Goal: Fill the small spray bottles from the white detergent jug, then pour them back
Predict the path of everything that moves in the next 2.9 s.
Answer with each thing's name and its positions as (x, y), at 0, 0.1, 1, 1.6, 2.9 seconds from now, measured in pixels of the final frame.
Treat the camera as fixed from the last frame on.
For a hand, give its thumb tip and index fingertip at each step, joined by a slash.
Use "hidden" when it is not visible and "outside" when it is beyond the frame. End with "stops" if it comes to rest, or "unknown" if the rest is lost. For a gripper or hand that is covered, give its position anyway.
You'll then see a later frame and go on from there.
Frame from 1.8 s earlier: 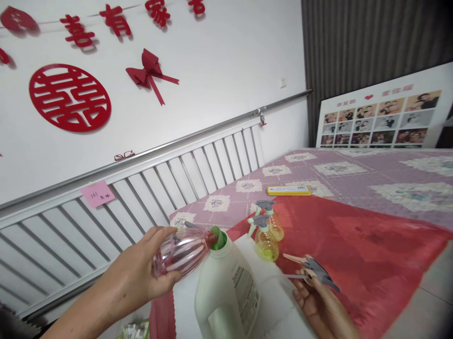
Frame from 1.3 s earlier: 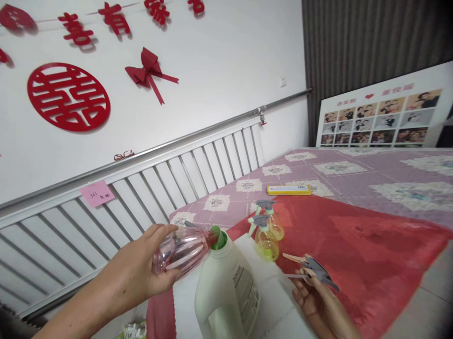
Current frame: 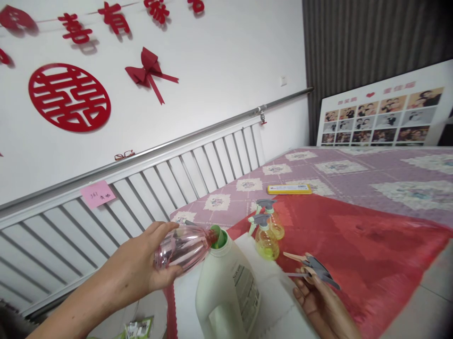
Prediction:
clear pink spray bottle: (184, 248) (184, 248) (184, 247) (185, 245) (189, 233)
left hand: (176, 260)/(179, 228) (176, 260)/(178, 228) (176, 259)/(175, 229) (179, 256)/(177, 224) (192, 235)/(188, 208)

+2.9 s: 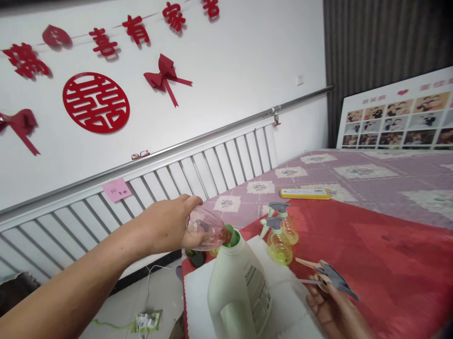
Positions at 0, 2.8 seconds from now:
clear pink spray bottle: (205, 231) outside
gray and pink spray head: (333, 277) (172, 290)
left hand: (209, 232)/(203, 207) outside/(159, 327)
right hand: (321, 278)/(319, 273) (158, 316)/(169, 295)

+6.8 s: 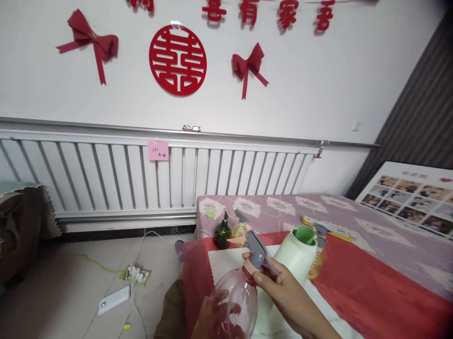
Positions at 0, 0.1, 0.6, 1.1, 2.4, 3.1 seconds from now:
clear pink spray bottle: (234, 303) (234, 305) (232, 309) (231, 307) (231, 303) (222, 295)
gray and pink spray head: (256, 250) (256, 252) (256, 254) (256, 254) (258, 260) (259, 254)
left hand: (205, 294)/(227, 296) (204, 292)/(224, 295) (215, 292)/(225, 286) (209, 309)/(211, 287) (212, 293)/(222, 285) (231, 313)/(192, 278)
right hand: (251, 266)/(243, 257) (250, 267)/(242, 255) (251, 271)/(243, 257) (250, 272)/(243, 260) (249, 276)/(244, 266) (249, 268)/(244, 256)

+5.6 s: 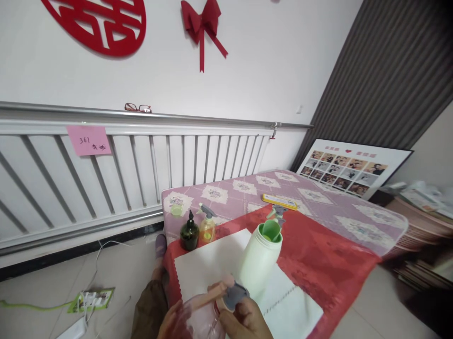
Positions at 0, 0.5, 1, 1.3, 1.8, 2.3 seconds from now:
clear pink spray bottle: hidden hidden (215, 293) (241, 187) (232, 210) (225, 221)
gray and pink spray head: (232, 294) (224, 270) (254, 269) (285, 165) (240, 195) (225, 203)
right hand: (217, 306)/(216, 297) (224, 297)/(222, 265) (253, 269)/(246, 263) (278, 171)/(281, 172) (240, 196)/(240, 198) (223, 206)/(223, 204)

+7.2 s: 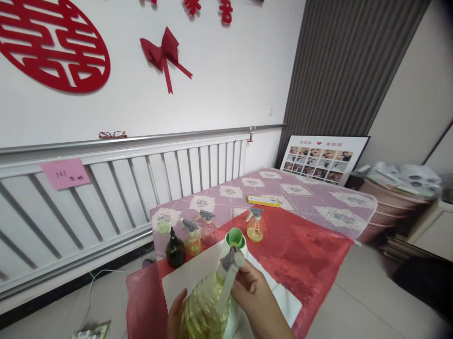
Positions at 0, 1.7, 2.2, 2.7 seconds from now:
ribbed yellow spray bottle: (204, 309) (203, 259) stops
gray and green spray head: (230, 265) (340, 302) (342, 301) (345, 299)
right hand: (221, 277)/(222, 269) (311, 275)/(305, 268) unknown

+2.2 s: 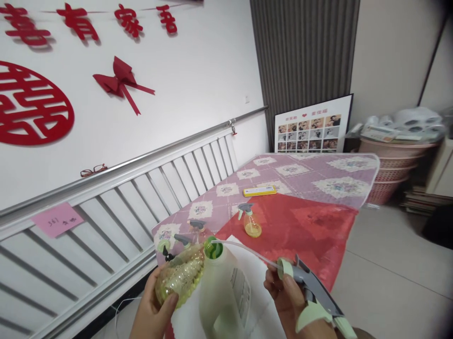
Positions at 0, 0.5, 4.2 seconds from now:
ribbed yellow spray bottle: (180, 276) (181, 275) (183, 248)
left hand: (176, 283)/(167, 265) (178, 284)/(164, 262) (179, 251)/(173, 229)

